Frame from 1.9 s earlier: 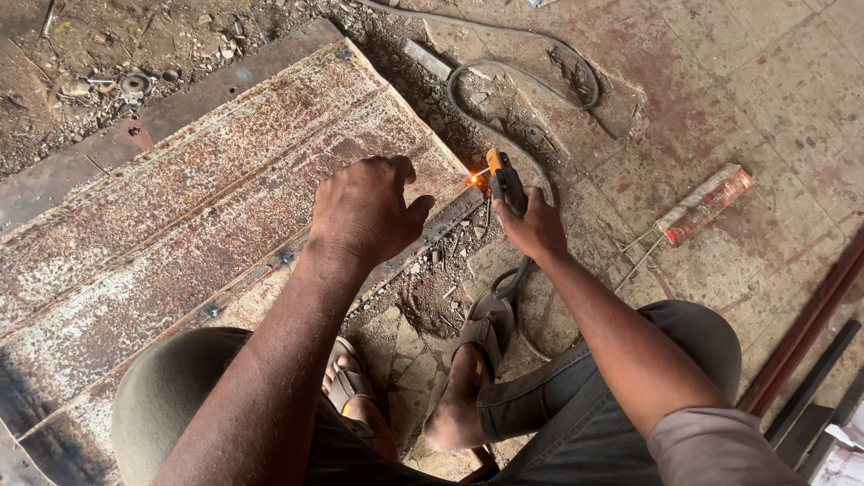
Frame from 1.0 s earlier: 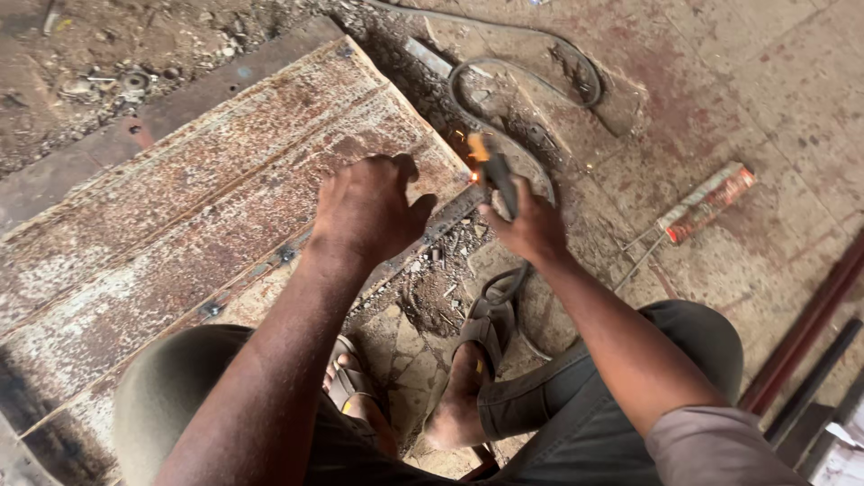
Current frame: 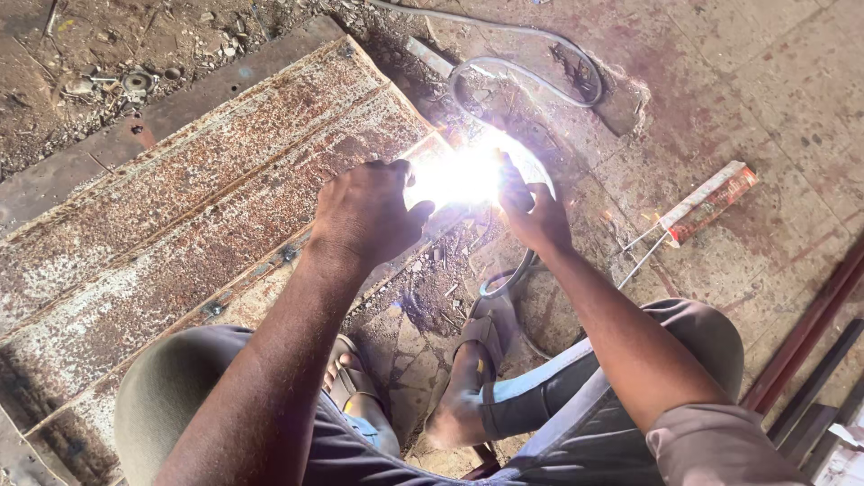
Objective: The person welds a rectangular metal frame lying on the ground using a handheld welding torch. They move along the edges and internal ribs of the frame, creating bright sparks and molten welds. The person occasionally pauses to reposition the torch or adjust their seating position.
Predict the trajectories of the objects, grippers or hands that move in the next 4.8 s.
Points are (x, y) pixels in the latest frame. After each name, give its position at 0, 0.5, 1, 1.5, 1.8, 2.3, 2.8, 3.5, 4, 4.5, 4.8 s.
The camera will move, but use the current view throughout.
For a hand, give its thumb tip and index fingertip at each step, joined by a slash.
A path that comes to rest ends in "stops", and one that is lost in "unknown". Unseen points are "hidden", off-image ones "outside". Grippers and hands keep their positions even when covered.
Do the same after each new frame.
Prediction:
black and orange welding torch with cable: (513, 184) (509, 177) (515, 185) (474, 179) (469, 189) (485, 167) (475, 175) (470, 172) (468, 172) (472, 177) (471, 178)
left hand: (430, 207)/(404, 183) (425, 212)/(401, 187) (425, 202)/(400, 178) (415, 204)/(392, 183) (404, 195)/(372, 189) (387, 202)/(361, 193) (376, 201)/(352, 195) (370, 200)/(343, 184) (372, 201)/(346, 192) (381, 208)/(351, 186) (383, 207)/(352, 189)
right hand: (503, 198)/(530, 193) (499, 196)/(525, 192) (502, 200)/(527, 192) (471, 207)/(494, 182) (460, 212)/(480, 178) (488, 191)/(504, 166) (476, 193)/(488, 170) (472, 190)/(484, 169) (473, 192)/(487, 165) stops

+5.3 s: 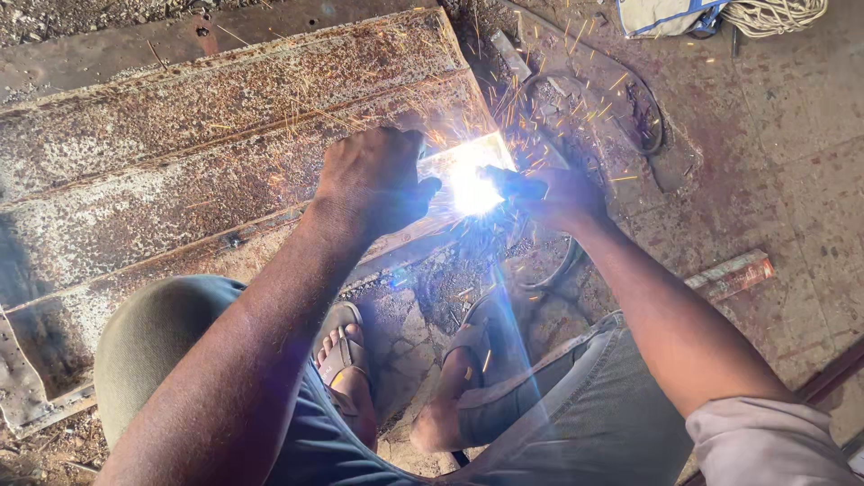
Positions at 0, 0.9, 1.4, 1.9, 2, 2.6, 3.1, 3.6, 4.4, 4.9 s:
black and orange welding torch with cable: (516, 185) (512, 181) (512, 185) (515, 175) (512, 170) (512, 180) (515, 187) (511, 176) (446, 201) (290, 203)
left hand: (437, 185)/(407, 157) (432, 187)/(407, 166) (434, 186)/(406, 158) (430, 185)/(404, 170) (431, 187)/(402, 172) (433, 187)/(405, 166) (433, 182)/(405, 162) (424, 190)/(400, 178) (403, 193)/(370, 177) (189, 235)/(114, 198)
right hand: (514, 202)/(528, 178) (514, 199)/(531, 189) (510, 204)/(527, 187) (513, 193)/(531, 180) (513, 191)/(529, 175) (514, 201)/(530, 187) (510, 205)/(528, 184) (515, 196)/(531, 185) (445, 228)/(438, 186) (312, 224)/(300, 188)

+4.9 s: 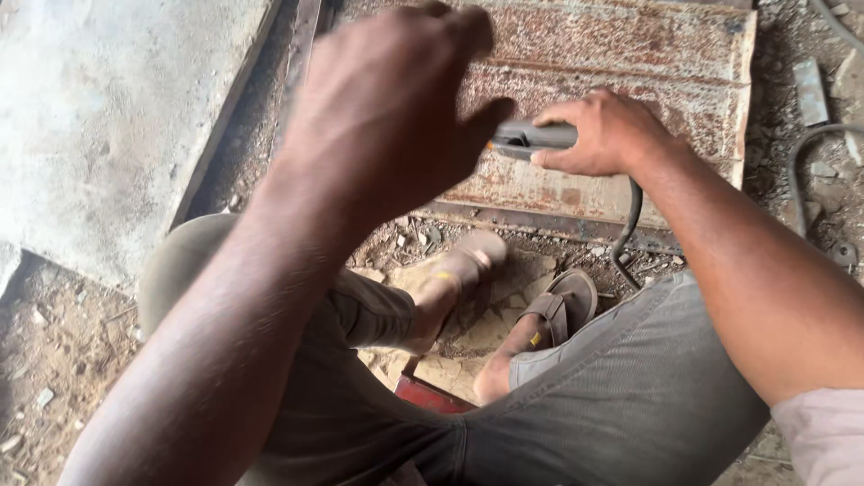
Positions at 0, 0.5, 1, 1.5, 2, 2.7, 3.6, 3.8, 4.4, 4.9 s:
black and orange welding torch with cable: (533, 138) (519, 157) (507, 205) (512, 203) (512, 200) (520, 209) (512, 207) (512, 207) (511, 206) (516, 197)
left hand: (503, 106)/(475, 53) (469, 71)/(431, 20) (486, 109)/(454, 77) (506, 128)/(476, 101) (504, 127)/(472, 99) (503, 114)/(471, 92) (501, 127)/(471, 96) (502, 128)/(471, 100) (503, 132)/(473, 102) (497, 133)/(471, 116)
right hand: (542, 165)/(548, 129) (529, 188)/(537, 148) (490, 215)/(513, 194) (502, 218)/(522, 204) (502, 218)/(524, 203) (499, 223)/(526, 200) (499, 226)/(523, 205) (498, 225)/(523, 205) (498, 227)/(525, 210) (507, 216)/(527, 205)

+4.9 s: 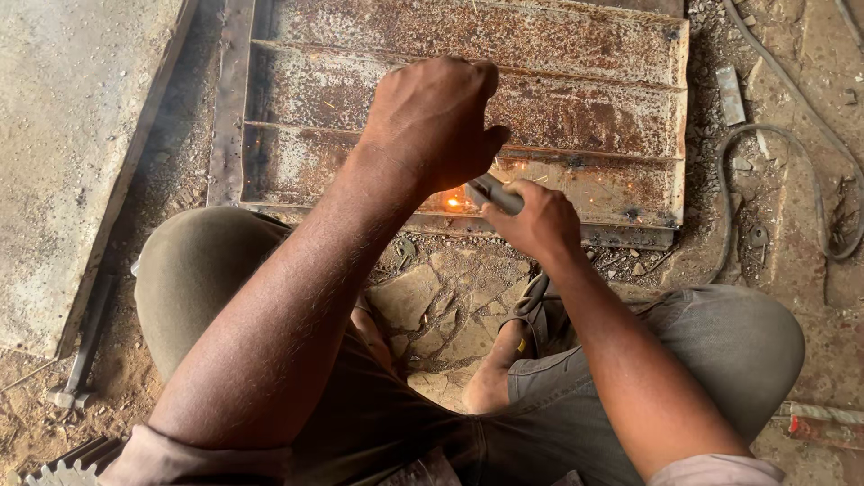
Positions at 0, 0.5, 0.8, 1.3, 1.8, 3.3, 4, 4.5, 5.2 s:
left hand: (489, 131)/(464, 115) (495, 125)/(463, 114) (499, 132)/(466, 106) (491, 129)/(466, 112) (502, 130)/(472, 100) (503, 125)/(479, 96) (499, 122)/(474, 102) (506, 121)/(478, 95) (502, 117)/(484, 94)

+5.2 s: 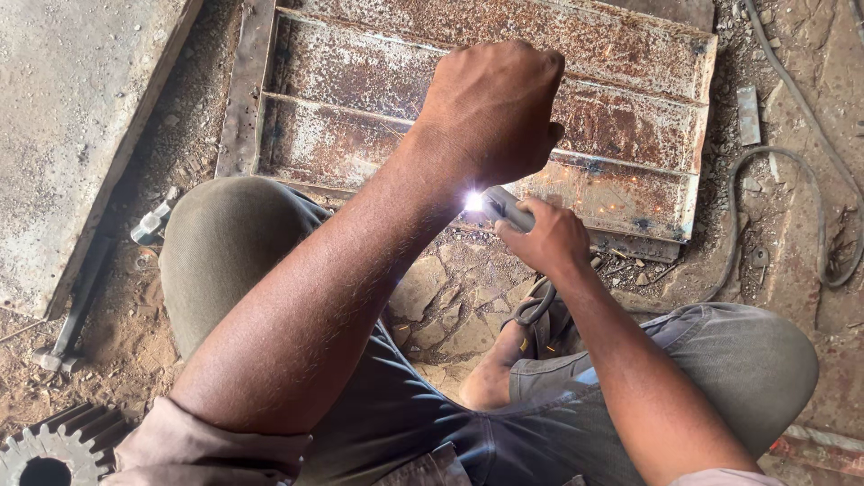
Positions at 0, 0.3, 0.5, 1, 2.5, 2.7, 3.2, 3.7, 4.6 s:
left hand: (539, 119)/(524, 93) (540, 118)/(521, 98) (545, 118)/(522, 97) (543, 110)/(523, 97) (538, 94)/(530, 88) (540, 94)/(533, 87) (515, 94)/(518, 96) (524, 97)/(519, 100) (516, 98)/(519, 94)

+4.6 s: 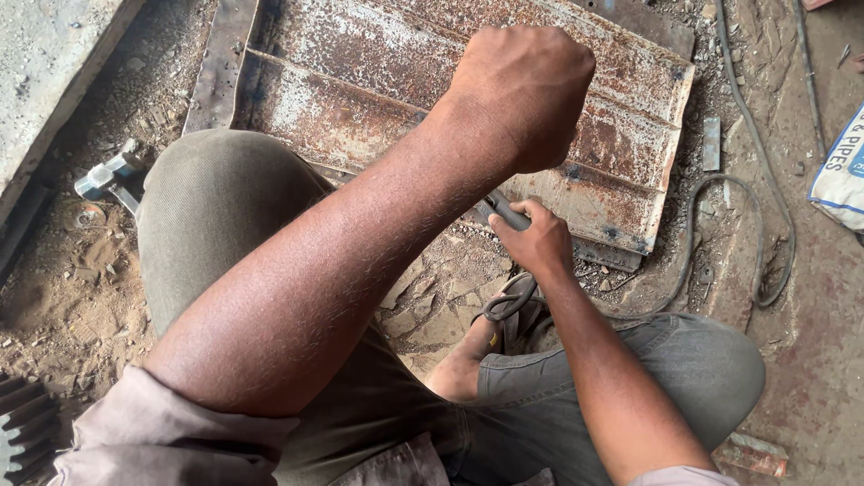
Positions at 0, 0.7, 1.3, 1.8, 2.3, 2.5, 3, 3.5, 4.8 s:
black and orange welding torch with cable: (504, 211) (502, 211) (511, 206) (507, 209) (505, 211) (521, 203) (628, 124) (801, 207) hidden
left hand: (528, 103)/(530, 100) (530, 100)/(532, 101) (531, 98)/(536, 91) (534, 102)/(535, 94) (529, 101)/(534, 93) (531, 100)/(534, 100) (525, 107)/(521, 107) (532, 144)/(504, 124) outside
right hand: (492, 221)/(512, 214) (490, 223)/(511, 212) (498, 216)/(517, 211) (493, 220)/(512, 214) (492, 220)/(511, 217) (505, 209)/(525, 207) (641, 163)/(619, 155) outside/(814, 164) unknown

